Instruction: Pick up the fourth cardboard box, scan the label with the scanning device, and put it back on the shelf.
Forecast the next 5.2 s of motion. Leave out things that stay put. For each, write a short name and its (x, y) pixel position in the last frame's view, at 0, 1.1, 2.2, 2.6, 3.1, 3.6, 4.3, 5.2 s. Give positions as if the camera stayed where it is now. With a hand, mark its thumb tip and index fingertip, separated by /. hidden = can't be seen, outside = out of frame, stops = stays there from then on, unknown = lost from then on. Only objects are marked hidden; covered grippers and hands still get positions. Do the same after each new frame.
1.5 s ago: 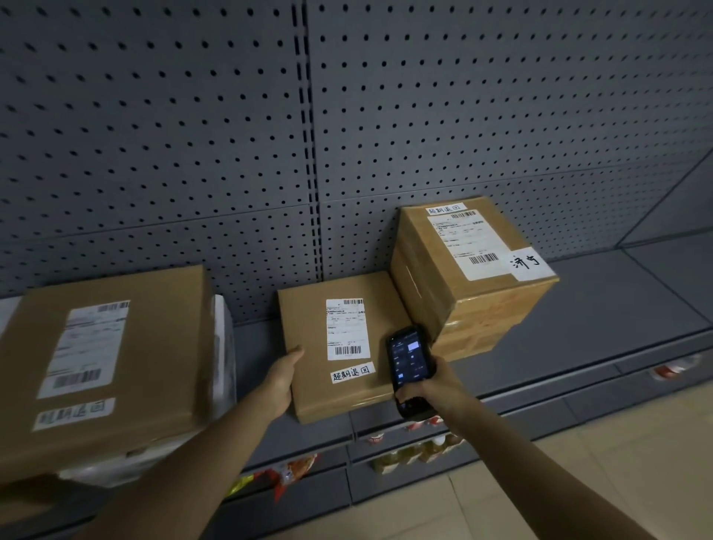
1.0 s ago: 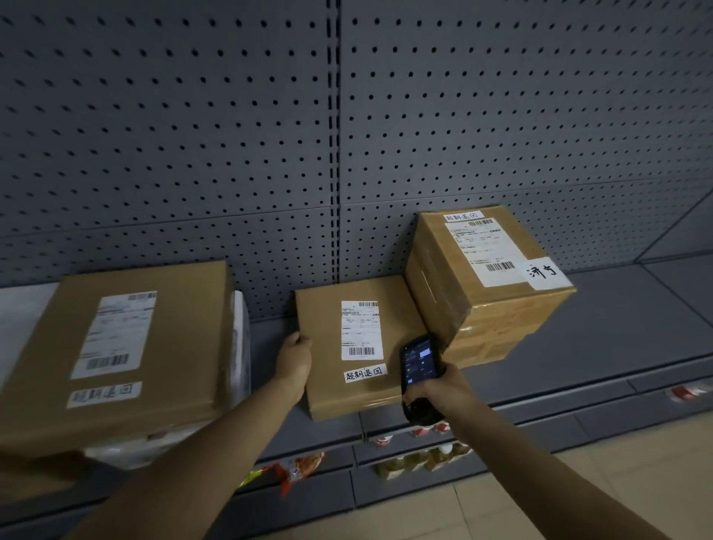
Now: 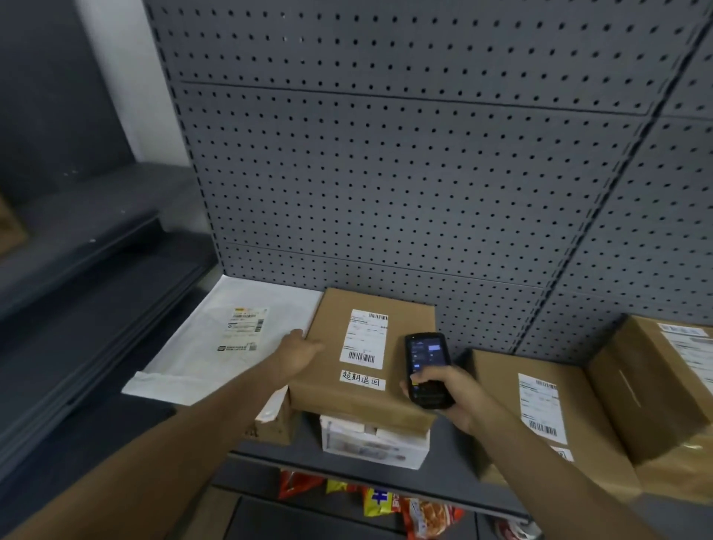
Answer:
black handheld scanner: (429, 370) (520, 388) outside outside outside outside outside (671, 459)
flat brown cardboard box: (365, 356) (414, 333) (550, 407) (536, 392) (531, 403) (533, 408) (529, 390) (535, 393)
left hand: (322, 345)/(303, 336) (372, 377)/(380, 352) outside/(467, 434) outside/(446, 416) outside/(452, 431) outside/(462, 451) (496, 433)/(487, 416) (520, 389)/(504, 394)
right hand: (409, 383)/(409, 370) (496, 404)/(494, 378) outside outside outside outside outside/(688, 528) (649, 478)/(658, 450)

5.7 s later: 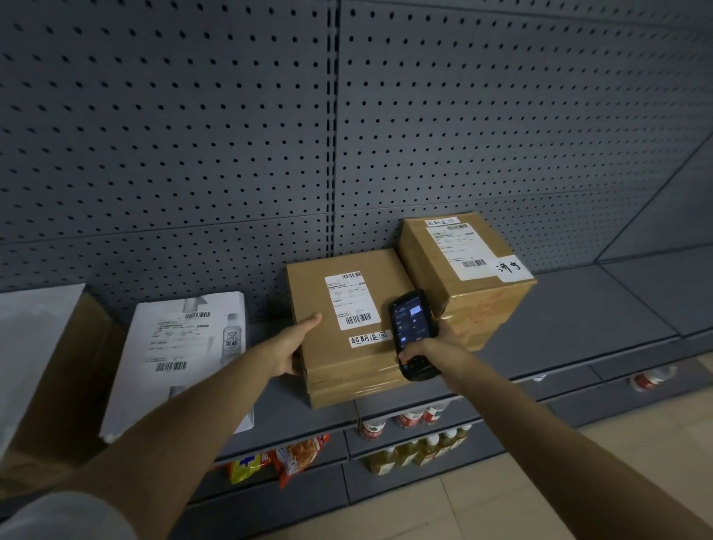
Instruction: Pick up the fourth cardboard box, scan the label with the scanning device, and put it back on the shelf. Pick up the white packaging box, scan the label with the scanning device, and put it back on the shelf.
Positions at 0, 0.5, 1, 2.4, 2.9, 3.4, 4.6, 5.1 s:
black handheld scanner: (414, 334) (340, 318) (223, 371) (242, 376) (290, 414) outside hidden outside
flat brown cardboard box: (350, 315) (382, 307) stops
white packaging box: (182, 359) (182, 359) (206, 367) (214, 353) (204, 290) (255, 270) (240, 264) (253, 264)
left hand: (325, 313)/(321, 330) (242, 320)/(231, 313) (143, 391)/(113, 379) (132, 391)/(158, 397) (96, 475)/(128, 382) outside/(111, 375) outside/(111, 354) (129, 497)/(137, 342)
right hand: (398, 357)/(411, 326) (321, 345)/(339, 309) (194, 396)/(213, 372) (224, 407)/(229, 378) (253, 472)/(263, 394) unknown

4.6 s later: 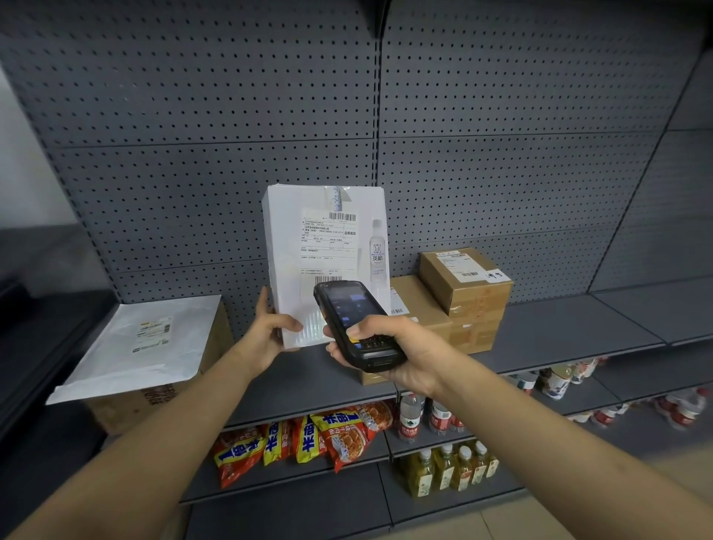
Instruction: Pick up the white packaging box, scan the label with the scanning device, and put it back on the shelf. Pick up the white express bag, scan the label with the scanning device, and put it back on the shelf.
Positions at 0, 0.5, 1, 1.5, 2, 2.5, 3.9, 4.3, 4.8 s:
black handheld scanner: (358, 325) (363, 319) (410, 298) (453, 283) (452, 289) (420, 274) (197, 335) (222, 332) (261, 308)
white packaging box: (328, 263) (333, 265) (358, 271) (394, 285) (396, 291) (408, 288) stops
white padded express bag: (145, 345) (145, 345) (145, 345) (145, 345) (145, 345) (145, 345) (163, 348) (180, 330) (239, 270)
left hand: (303, 333)/(285, 283) (305, 323)/(290, 284) (341, 286)/(345, 286) (388, 276)/(392, 284) (385, 283)/(387, 289) (369, 277)/(357, 290) (108, 347)/(94, 351) (127, 323)/(117, 324) (187, 284)/(183, 277)
right hand: (348, 336)/(332, 334) (350, 341)/(344, 320) (393, 315)/(404, 292) (439, 294)/(447, 283) (439, 296)/(446, 287) (407, 286)/(414, 271) (177, 347)/(190, 340) (201, 344)/(216, 334) (243, 315)/(245, 310)

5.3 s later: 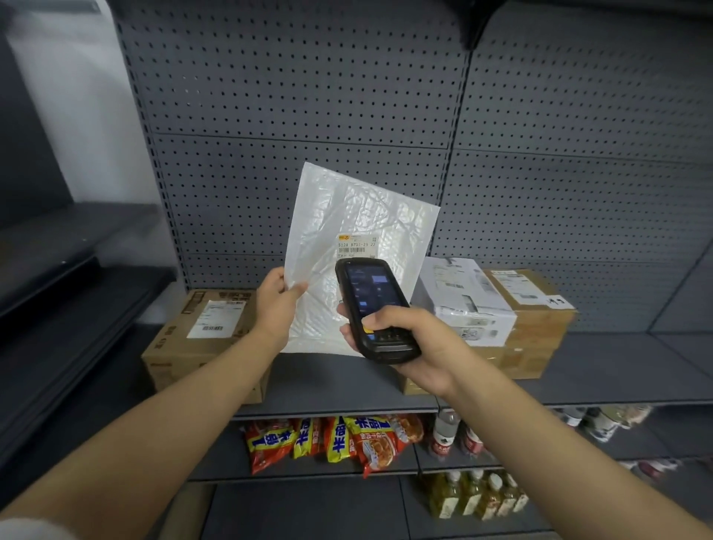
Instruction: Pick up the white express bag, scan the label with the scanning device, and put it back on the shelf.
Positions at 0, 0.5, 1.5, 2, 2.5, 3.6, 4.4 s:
black handheld scanner: (375, 310) (390, 315) (367, 315) (366, 312) (362, 312) (477, 310) (521, 290)
white padded express bag: (356, 256) (371, 262) (351, 265) (350, 266) (351, 266) (405, 251) (446, 286)
left hand: (305, 285)/(302, 276) (314, 287)/(310, 278) (300, 287)/(295, 278) (300, 286)/(295, 277) (301, 285)/(296, 277) (367, 268)/(363, 262) (418, 281)/(416, 284)
right hand: (365, 326)/(342, 303) (376, 332)/(356, 308) (351, 329)/(337, 308) (351, 323)/(337, 306) (345, 324)/(332, 306) (455, 321)/(466, 301) (506, 294)/(507, 286)

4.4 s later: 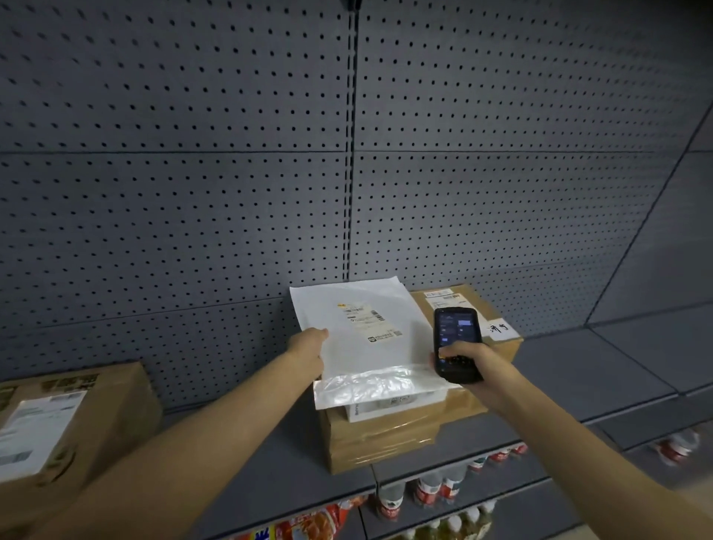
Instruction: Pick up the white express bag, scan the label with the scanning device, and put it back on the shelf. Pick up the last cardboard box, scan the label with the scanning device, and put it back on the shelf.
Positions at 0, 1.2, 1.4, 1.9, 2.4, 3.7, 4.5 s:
black handheld scanner: (458, 344) (443, 347) (446, 347) (402, 340) (183, 392) (186, 471) outside
printed brown cardboard carton: (61, 445) (61, 445) (61, 445) (61, 445) (61, 445) (189, 434) (224, 487)
left hand: (329, 334)/(329, 334) (340, 338)/(337, 338) (338, 337)/(335, 340) (296, 342)/(296, 349) (74, 420)/(89, 411) (87, 497)/(53, 458) outside
right hand: (439, 355)/(440, 336) (425, 358)/(428, 340) (428, 359)/(429, 339) (383, 356)/(386, 332) (140, 421)/(179, 386) (150, 510)/(195, 452) outside

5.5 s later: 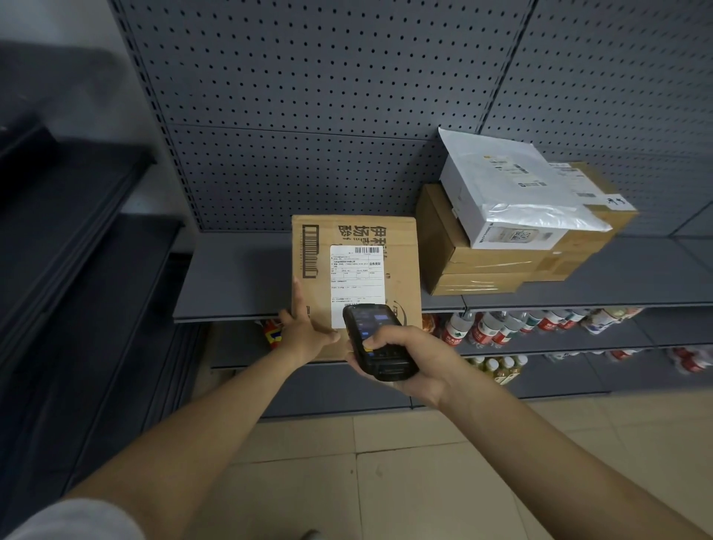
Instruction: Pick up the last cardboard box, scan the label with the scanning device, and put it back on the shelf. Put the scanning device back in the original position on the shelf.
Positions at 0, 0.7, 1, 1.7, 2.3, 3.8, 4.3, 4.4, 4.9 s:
black handheld scanner: (379, 341) (379, 344) (381, 345) (411, 295) (425, 252) (428, 216) (509, 170) (543, 178) outside
printed brown cardboard carton: (356, 284) (356, 285) (356, 285) (346, 264) (377, 234) (387, 214) (382, 214) (382, 214) hidden
left hand: (337, 336)/(291, 279) (339, 336)/(291, 278) (337, 336)/(292, 278) (336, 277)/(304, 245) (362, 241)/(333, 216) (361, 193)/(362, 184) (452, 131)/(453, 122) (485, 136)/(488, 124) outside
right hand: (361, 350)/(353, 335) (359, 353)/(350, 339) (364, 356)/(356, 339) (391, 311)/(407, 287) (410, 267)/(426, 247) (413, 229)/(430, 212) (486, 182)/(500, 166) (518, 190)/(528, 174) outside

